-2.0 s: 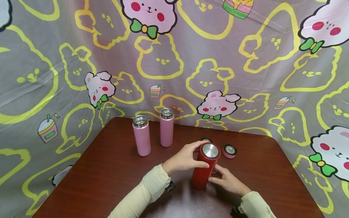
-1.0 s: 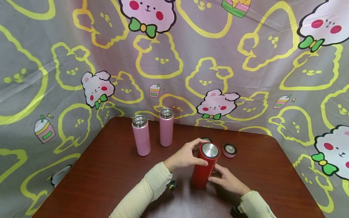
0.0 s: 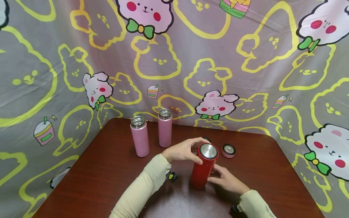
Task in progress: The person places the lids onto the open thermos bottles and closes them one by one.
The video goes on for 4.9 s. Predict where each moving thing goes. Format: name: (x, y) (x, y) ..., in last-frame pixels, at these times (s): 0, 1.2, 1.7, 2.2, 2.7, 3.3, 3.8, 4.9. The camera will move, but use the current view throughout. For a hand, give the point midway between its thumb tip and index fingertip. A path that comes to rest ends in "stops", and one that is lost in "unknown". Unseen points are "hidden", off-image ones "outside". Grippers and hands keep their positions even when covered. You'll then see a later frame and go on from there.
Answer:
red thermos bottle: (201, 172) (201, 173) (204, 172) (221, 166) (240, 159) (250, 152) (252, 151) (252, 150)
red thermos lid with steel top: (208, 152) (208, 153) (211, 153) (231, 146) (250, 141) (261, 135) (264, 133) (264, 133)
left hand: (207, 154) (207, 153) (202, 155) (191, 165) (180, 167) (172, 166) (173, 164) (146, 154)
right hand: (205, 174) (201, 174) (202, 174) (219, 169) (238, 161) (250, 155) (252, 154) (240, 170)

